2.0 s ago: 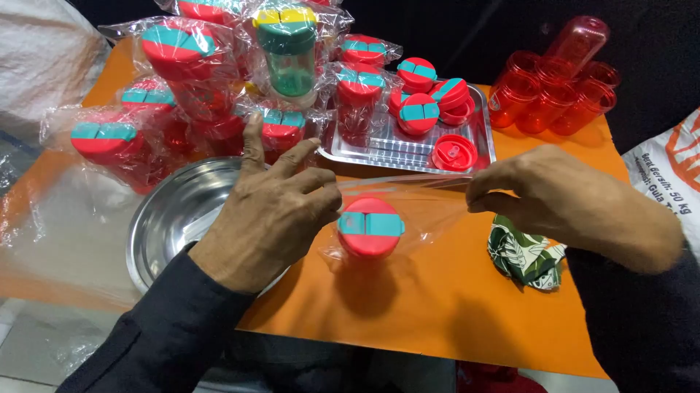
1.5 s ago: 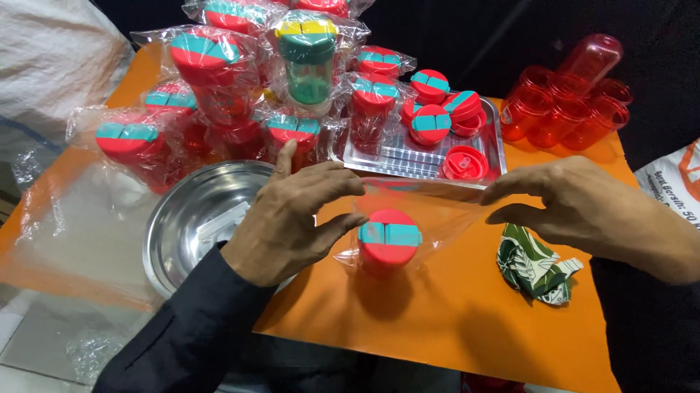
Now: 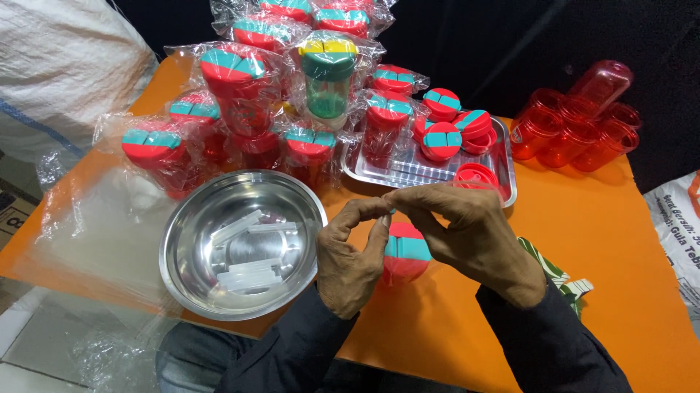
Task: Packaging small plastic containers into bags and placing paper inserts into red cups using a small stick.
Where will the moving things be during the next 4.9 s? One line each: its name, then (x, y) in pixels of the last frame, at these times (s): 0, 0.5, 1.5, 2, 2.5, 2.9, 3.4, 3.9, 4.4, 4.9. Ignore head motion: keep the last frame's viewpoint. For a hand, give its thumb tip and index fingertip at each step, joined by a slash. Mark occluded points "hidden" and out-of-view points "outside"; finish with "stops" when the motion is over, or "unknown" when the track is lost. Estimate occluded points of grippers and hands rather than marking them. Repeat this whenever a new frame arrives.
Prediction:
clear plastic bag: (407, 229) (404, 230) (407, 226) (401, 233) (401, 227) (401, 228) (408, 226) (419, 227) (426, 229) (427, 229)
thin adhesive backing strip: hidden hidden hidden hidden hidden hidden (399, 197) (492, 163) (618, 169) (605, 248)
left hand: (385, 216)/(391, 207) (388, 216)/(390, 208) (377, 209)/(388, 202) (384, 211)/(383, 202) (382, 206)/(387, 202) (387, 211)/(389, 200) (382, 209)/(387, 206) (368, 209)/(375, 205) (367, 209)/(374, 205) (366, 198)/(372, 193)
right hand: (401, 213)/(390, 198) (392, 214)/(384, 197) (403, 196)/(398, 183) (383, 212)/(387, 199) (398, 197)/(389, 188) (395, 194)/(387, 198) (417, 172)/(405, 170) (558, 110)/(541, 112) outside (615, 202)/(605, 215)

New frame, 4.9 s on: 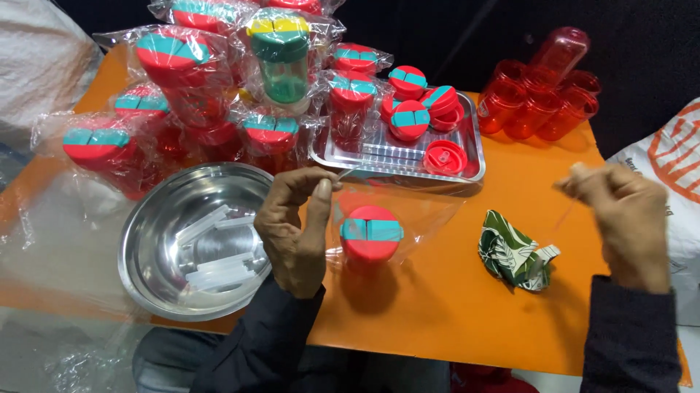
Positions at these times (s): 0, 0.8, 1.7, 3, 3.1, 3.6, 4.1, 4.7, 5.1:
clear plastic bag: (388, 212) (383, 219) (388, 214) (383, 213) (385, 213) (380, 213) (378, 211) (375, 215) (377, 224)
thin adhesive backing strip: (564, 216) (585, 291) stops
left hand: (323, 185)/(329, 179) (369, 278)/(333, 201) (364, 269)/(360, 222) (356, 240)/(328, 202) (356, 228)/(332, 192) (361, 213)/(352, 194) (355, 204)/(350, 196) (345, 205)/(342, 198) (334, 210)/(339, 205)
right hand: (575, 170)/(567, 182) (388, 270)/(397, 199) (375, 260)/(386, 227) (406, 269)/(422, 179) (401, 258)/(420, 178) (400, 237)/(411, 179) (413, 225)/(416, 182) (411, 222)/(414, 211) (421, 230)/(415, 219)

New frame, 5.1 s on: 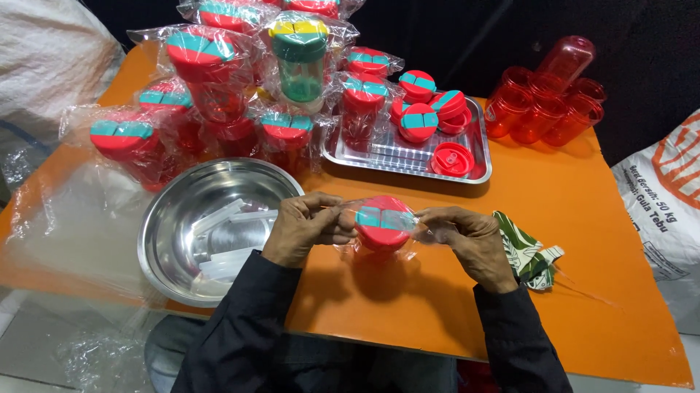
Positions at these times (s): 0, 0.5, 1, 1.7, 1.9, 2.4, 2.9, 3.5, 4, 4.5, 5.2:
red cup with red and teal lid: (383, 228) (383, 228) (383, 228) (383, 228) (383, 228) (383, 228) (383, 228) (371, 225) (376, 226) (370, 221) (371, 221)
clear plastic bag: (383, 224) (387, 232) (386, 234) (384, 240) (383, 240) (381, 237) (380, 228) (364, 227) (369, 226) (364, 219) (369, 219)
left hand: (340, 209)/(346, 205) (361, 222)/(350, 209) (354, 236)/(331, 230) (347, 265)/(341, 254) (342, 268)/(336, 245) (339, 255)/(330, 241) (340, 250)/(336, 235) (339, 253)/(332, 235) (349, 243)/(340, 229) (372, 247)/(342, 219) (365, 246)/(349, 214)
right hand: (425, 230)/(420, 220) (423, 235)/(430, 215) (431, 238)/(438, 242) (430, 254)/(432, 244) (432, 255)/(432, 240) (423, 242)/(426, 231) (461, 225)/(466, 202) (361, 273)/(355, 189) (365, 248)/(367, 190) (357, 238)/(375, 189) (363, 240)/(384, 186)

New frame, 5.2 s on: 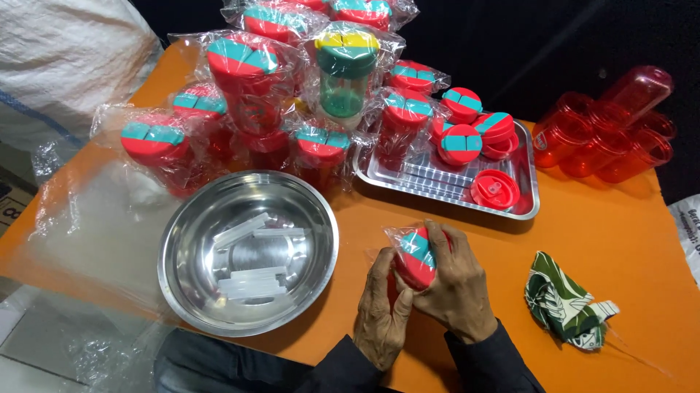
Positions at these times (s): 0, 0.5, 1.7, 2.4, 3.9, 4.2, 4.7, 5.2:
red cup with red and teal lid: (413, 260) (410, 258) (425, 268) (427, 265) (424, 263) (435, 212) (339, 103) (325, 91)
clear plastic bag: (409, 255) (405, 254) (425, 276) (423, 273) (414, 263) (428, 209) (336, 103) (324, 91)
left hand: (406, 290)/(390, 250) (384, 286)/(381, 246) (379, 273)/(395, 243) (366, 246)/(394, 236) (377, 293)/(363, 249) (389, 276)/(354, 236) (334, 163)/(298, 56) (314, 147)/(306, 51)
right hand: (399, 276)/(429, 221) (390, 289)/(426, 213) (462, 293)/(454, 238) (458, 299)/(437, 218) (429, 293)/(428, 220) (424, 242)/(452, 168) (334, 126)/(359, 59) (320, 117)/(344, 78)

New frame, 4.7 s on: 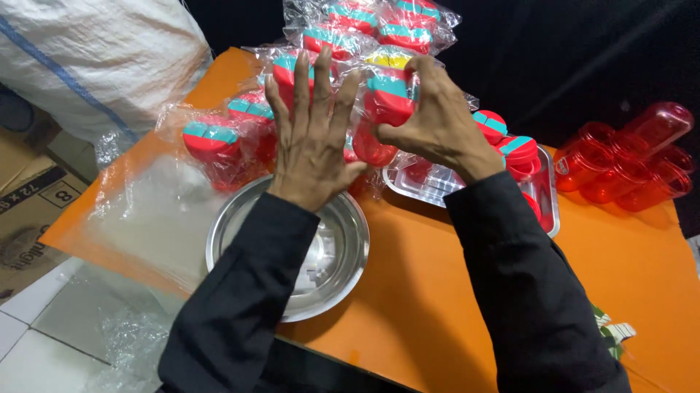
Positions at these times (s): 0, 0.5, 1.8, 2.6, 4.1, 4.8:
red cup with red and teal lid: (385, 111) (371, 101) (374, 107) (370, 107) (373, 112) (373, 112)
clear plastic bag: (383, 111) (370, 101) (374, 107) (370, 107) (373, 114) (373, 114)
left hand: (370, 166)/(353, 69) (351, 151)/(357, 66) (354, 148)/(353, 69) (345, 146)/(349, 62) (363, 156)/(360, 66) (465, 206)/(502, 174)
right hand: (379, 131)/(405, 75) (363, 124)/(388, 90) (365, 136)/(401, 72) (359, 133)/(397, 82) (359, 143)/(411, 76) (471, 182)/(511, 139)

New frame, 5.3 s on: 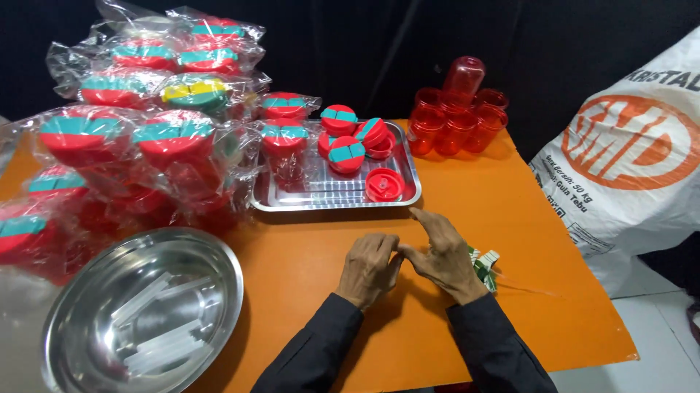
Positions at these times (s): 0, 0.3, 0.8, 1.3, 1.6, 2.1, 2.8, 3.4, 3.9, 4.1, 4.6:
translucent red cup without lid: (462, 83) (462, 83) (462, 83) (462, 83) (462, 83) (463, 74) (423, 135) (331, 223) (314, 223) stops
green and white patterned cloth: (483, 269) (483, 269) (483, 269) (483, 269) (483, 269) (483, 269) (483, 269) (483, 269) (442, 250) (392, 261) (342, 231)
left hand: (402, 254)/(397, 247) (398, 249)/(387, 254) (407, 228)/(399, 223) (414, 202)/(417, 174) (423, 178)/(428, 153) (422, 179)/(423, 157) (387, 197)/(371, 171) (319, 208)/(332, 207) (282, 212)/(303, 201) (290, 213)/(314, 203) (295, 212)/(304, 208)
right hand: (398, 243)/(410, 209) (395, 256)/(410, 227) (431, 209)/(423, 218) (441, 163)/(455, 157) (442, 110)/(492, 79) (445, 77)/(487, 53) (423, 135)/(440, 100) (406, 221)/(417, 197) (438, 277)/(437, 255) (401, 274)/(401, 259) (320, 246)/(320, 239)

